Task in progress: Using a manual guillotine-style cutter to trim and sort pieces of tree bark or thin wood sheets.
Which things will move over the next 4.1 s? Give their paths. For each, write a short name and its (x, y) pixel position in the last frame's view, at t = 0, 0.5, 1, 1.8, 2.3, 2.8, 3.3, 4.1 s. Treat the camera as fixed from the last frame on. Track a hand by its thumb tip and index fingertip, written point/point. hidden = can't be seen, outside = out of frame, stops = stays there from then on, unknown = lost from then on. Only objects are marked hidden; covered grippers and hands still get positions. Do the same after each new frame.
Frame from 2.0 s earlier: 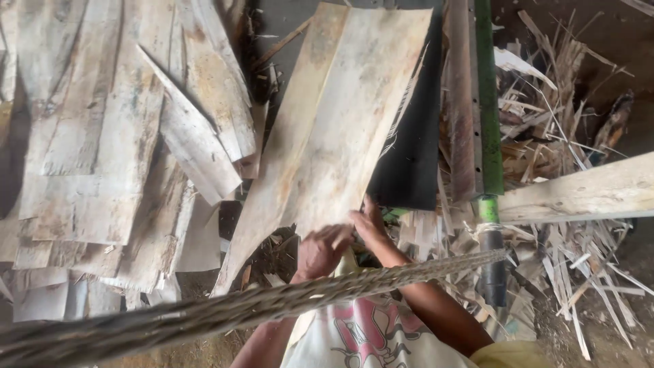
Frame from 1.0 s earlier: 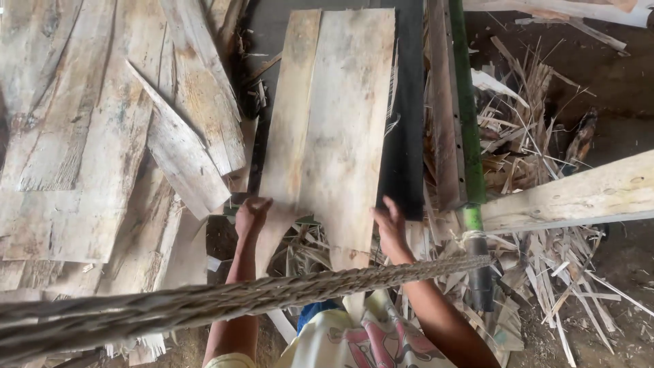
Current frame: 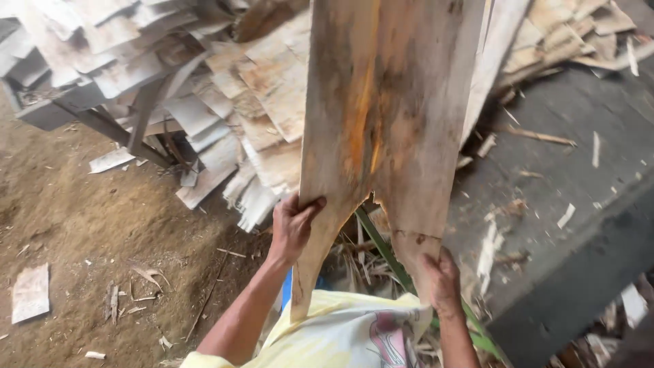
long tan veneer strip: (359, 1) (359, 1) (359, 1) (359, 1) (359, 1) (359, 1) outside (435, 2)
left hand: (323, 202)/(322, 199) (32, 9)/outside (336, 199)/(344, 183) (350, 196)/(354, 192) (330, 155)/(332, 155) (308, 68)/(308, 72) (317, 28)/(321, 48) (365, 95)/(354, 73)
right hand: (423, 257)/(426, 241) (237, 28)/(225, 8) (345, 213)/(343, 208) (427, 191)/(442, 196) (438, 179)/(436, 181) (380, 178)/(396, 170) (373, 170)/(375, 165) (387, 119)/(404, 123)

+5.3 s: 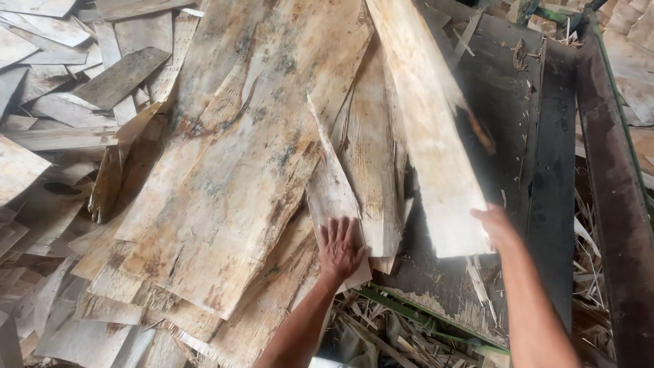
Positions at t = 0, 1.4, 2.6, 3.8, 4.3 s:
long tan veneer strip: (424, 107) (458, 131) (455, 137) (333, 176) (345, 153)
bunch of pale overlapping veneer strips: (373, 143) (373, 143) (373, 143) (373, 143) (438, 157)
left hand: (369, 244)/(351, 215) (363, 240)/(352, 212) (358, 249)/(354, 216) (303, 227)/(303, 225) (323, 223)/(308, 203)
right hand: (469, 212)/(472, 204) (433, 225)/(442, 225) (432, 228)/(431, 224) (396, 244)/(404, 230) (428, 180)/(464, 153)

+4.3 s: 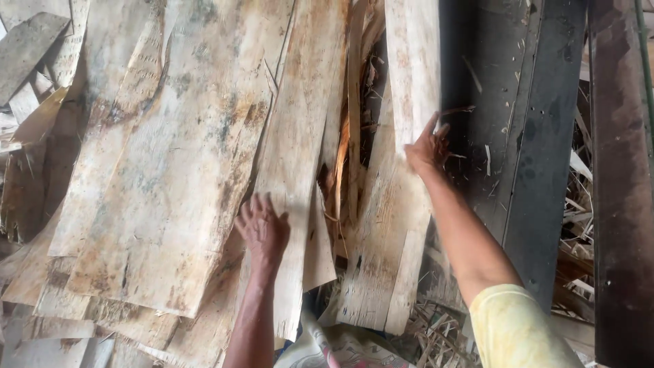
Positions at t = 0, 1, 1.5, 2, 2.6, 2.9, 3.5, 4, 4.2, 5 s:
long tan veneer strip: (298, 133) (325, 79) (317, 84) (309, 89) (313, 82) (220, 231) (220, 231) (220, 231) (239, 216) (283, 184)
bunch of pale overlapping veneer strips: (409, 123) (457, 97) (446, 150) (428, 130) (490, 132) (483, 101) (266, 92) (271, 135) (258, 157) (138, 190)
left hand: (286, 216)/(266, 196) outside unknown
right hand: (402, 148)/(439, 111) (517, 254)/(517, 227) (518, 334)/(514, 307) (437, 244)/(453, 235) (502, 221)/(511, 219) (507, 143)/(512, 130) (329, 159)/(351, 135) (373, 222)/(388, 210) (338, 235)/(339, 225) (279, 355)/(291, 348)

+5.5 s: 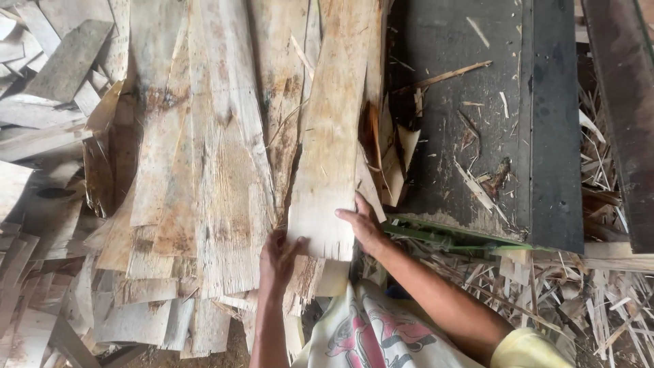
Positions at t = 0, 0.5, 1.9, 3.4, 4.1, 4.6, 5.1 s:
long tan veneer strip: (335, 107) (431, 103) (557, 137) (559, 137) (588, 159) (561, 156) (569, 158)
green cutter blade lever with handle: (625, 102) (625, 102) (625, 102) (639, 118) (635, 118) (631, 121) (628, 124)
left hand: (302, 239)/(289, 235) (410, 233)/(401, 193) (490, 259)/(478, 235) (500, 265)/(497, 237) (533, 276)/(533, 247) (516, 284)/(516, 249) (529, 286)/(523, 254)
right hand: (337, 210)/(351, 190) (455, 200)/(454, 170) (547, 277)/(538, 260) outside outside outside outside

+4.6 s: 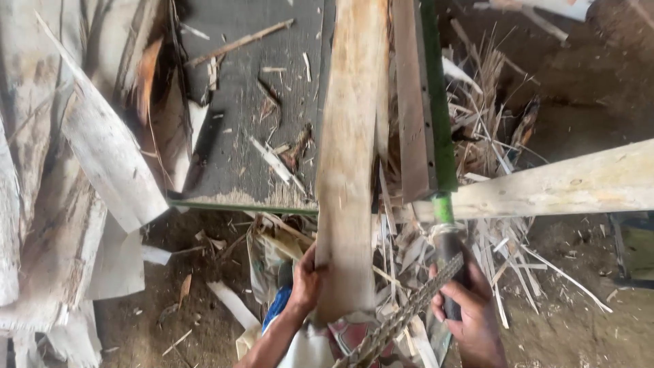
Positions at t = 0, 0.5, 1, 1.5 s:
left hand: (325, 277)/(327, 242) (325, 280)/(322, 248) (335, 253)/(329, 224) (342, 263)/(338, 233)
right hand: (446, 290)/(452, 245) (444, 288)/(451, 243) (432, 277)/(437, 234) (433, 279)/(442, 236)

